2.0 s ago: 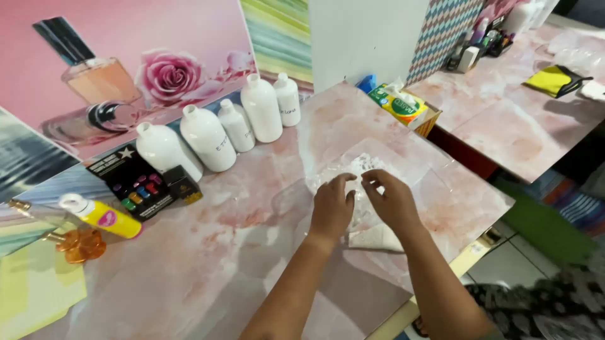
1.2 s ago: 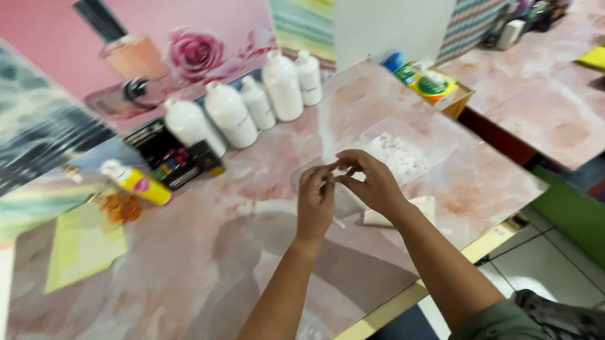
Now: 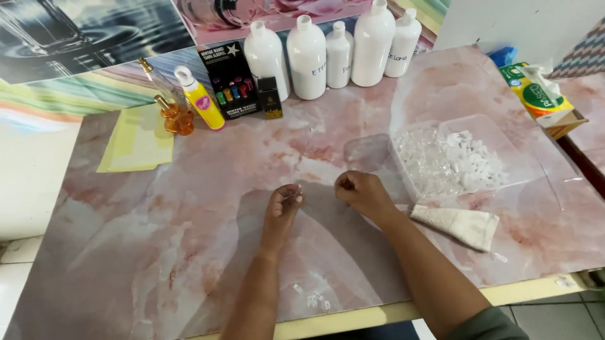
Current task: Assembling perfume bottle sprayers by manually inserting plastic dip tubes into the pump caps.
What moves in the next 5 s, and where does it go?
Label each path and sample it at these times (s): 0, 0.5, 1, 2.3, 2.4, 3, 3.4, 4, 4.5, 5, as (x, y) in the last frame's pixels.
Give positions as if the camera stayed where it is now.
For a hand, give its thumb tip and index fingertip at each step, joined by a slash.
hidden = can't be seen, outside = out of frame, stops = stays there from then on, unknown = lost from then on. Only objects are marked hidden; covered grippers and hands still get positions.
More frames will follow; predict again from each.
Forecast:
small clear plastic sprayer cap: (293, 195) (311, 199) (311, 200) (302, 204) stops
thin white tube-like stick: hidden (334, 176) (329, 182) (318, 197) (318, 195) (316, 195) (315, 202) (314, 194) (317, 200) (319, 193)
left hand: (298, 197)/(294, 186) (315, 208)/(315, 192) (313, 205)/(315, 191) (308, 206)/(307, 192) (308, 206)/(308, 192) (308, 207)/(305, 194) (295, 201)/(304, 197) (305, 205)/(300, 194) (312, 210)/(308, 198) (308, 209)/(302, 197)
right hand: (333, 187)/(337, 189) (336, 174)/(341, 161) (329, 179)/(335, 169) (325, 189)/(321, 188) (326, 190)/(323, 186) (322, 187)/(320, 188) (318, 201)/(313, 195) (322, 191)/(321, 193) (324, 188)/(322, 192) (328, 187)/(327, 183)

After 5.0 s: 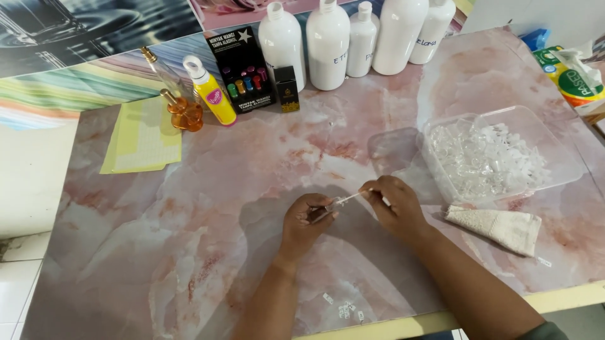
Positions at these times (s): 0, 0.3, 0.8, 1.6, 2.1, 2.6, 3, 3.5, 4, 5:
left hand: (338, 213)/(331, 200) (341, 213)/(336, 203) (339, 211)/(334, 203) (339, 208)/(328, 189) (338, 209)/(325, 184) (335, 206)/(332, 194) (339, 204)/(334, 188) (338, 205)/(331, 194) (341, 211)/(334, 191) (336, 207)/(318, 182)
right hand: (363, 191)/(362, 187) (361, 186)/(356, 193) (361, 186)/(357, 190) (355, 188)/(353, 191) (359, 186)/(356, 188) (352, 188)/(350, 191) (357, 186)/(354, 190) (356, 187)/(353, 190) (351, 189)/(349, 189) (356, 185)/(353, 187)

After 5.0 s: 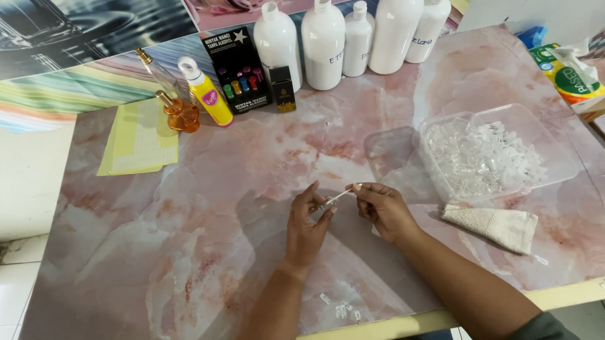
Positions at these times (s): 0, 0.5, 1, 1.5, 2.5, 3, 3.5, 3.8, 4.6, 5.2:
right hand: (354, 185)/(350, 187) (347, 196)/(345, 191) (351, 201)/(349, 195) (349, 199)/(347, 192) (350, 201)/(343, 193) (353, 188)/(347, 185) (348, 200)/(342, 194) (343, 202)/(338, 200) (350, 205)/(345, 201) (347, 204)/(343, 198)

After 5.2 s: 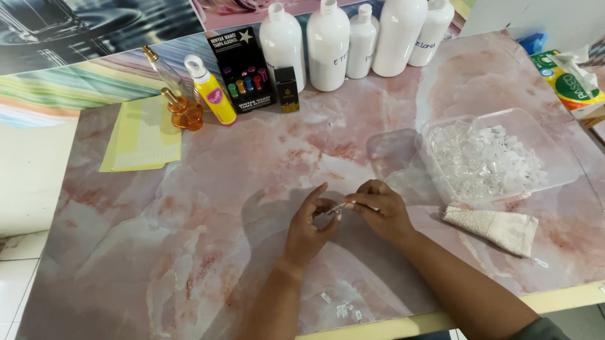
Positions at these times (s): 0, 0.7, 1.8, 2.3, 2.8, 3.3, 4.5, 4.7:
left hand: (339, 218)/(326, 183) (339, 216)/(327, 183) (337, 214)/(325, 182) (340, 215)/(326, 183) (323, 207)/(325, 182) (333, 210)/(322, 182) (333, 209)/(315, 180) (337, 212)/(324, 184)
right hand: (350, 203)/(346, 197) (348, 201)/(347, 198) (357, 188)/(353, 195) (362, 184)/(357, 185) (355, 195)/(351, 190) (356, 187)/(351, 192) (347, 203)/(342, 196) (347, 205)/(338, 198)

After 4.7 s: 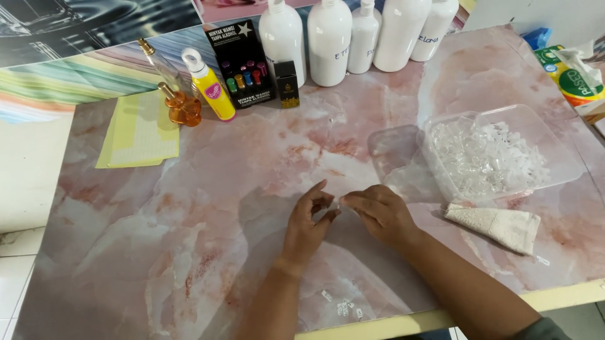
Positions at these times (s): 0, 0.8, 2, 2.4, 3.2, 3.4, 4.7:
right hand: (349, 203)/(340, 196) (351, 201)/(347, 192) (352, 198)/(350, 196) (352, 195)/(351, 195) (346, 192)/(345, 196) (350, 186)/(348, 194) (355, 186)/(352, 194)

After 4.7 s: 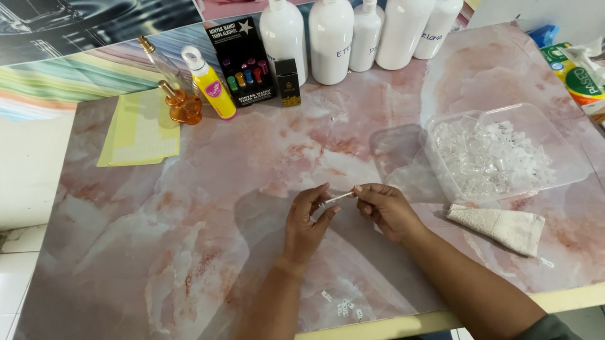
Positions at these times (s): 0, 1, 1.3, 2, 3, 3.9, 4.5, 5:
thin white tube-like stick: (342, 196) (345, 205) (344, 211) (344, 211) (349, 199) (355, 184) (351, 192) (358, 188)
left hand: (337, 206)/(327, 184) (319, 201)/(330, 218) (317, 202)/(328, 223) (319, 199)/(329, 221) (339, 213)/(333, 199) (335, 203)/(326, 188) (334, 202)/(330, 188) (337, 203)/(334, 187)
right hand: (356, 186)/(352, 194) (354, 190)/(347, 201) (352, 212)/(350, 205) (353, 208)/(347, 204) (354, 198)/(353, 188) (374, 173)/(367, 180) (363, 184)/(361, 187) (374, 179)/(374, 181)

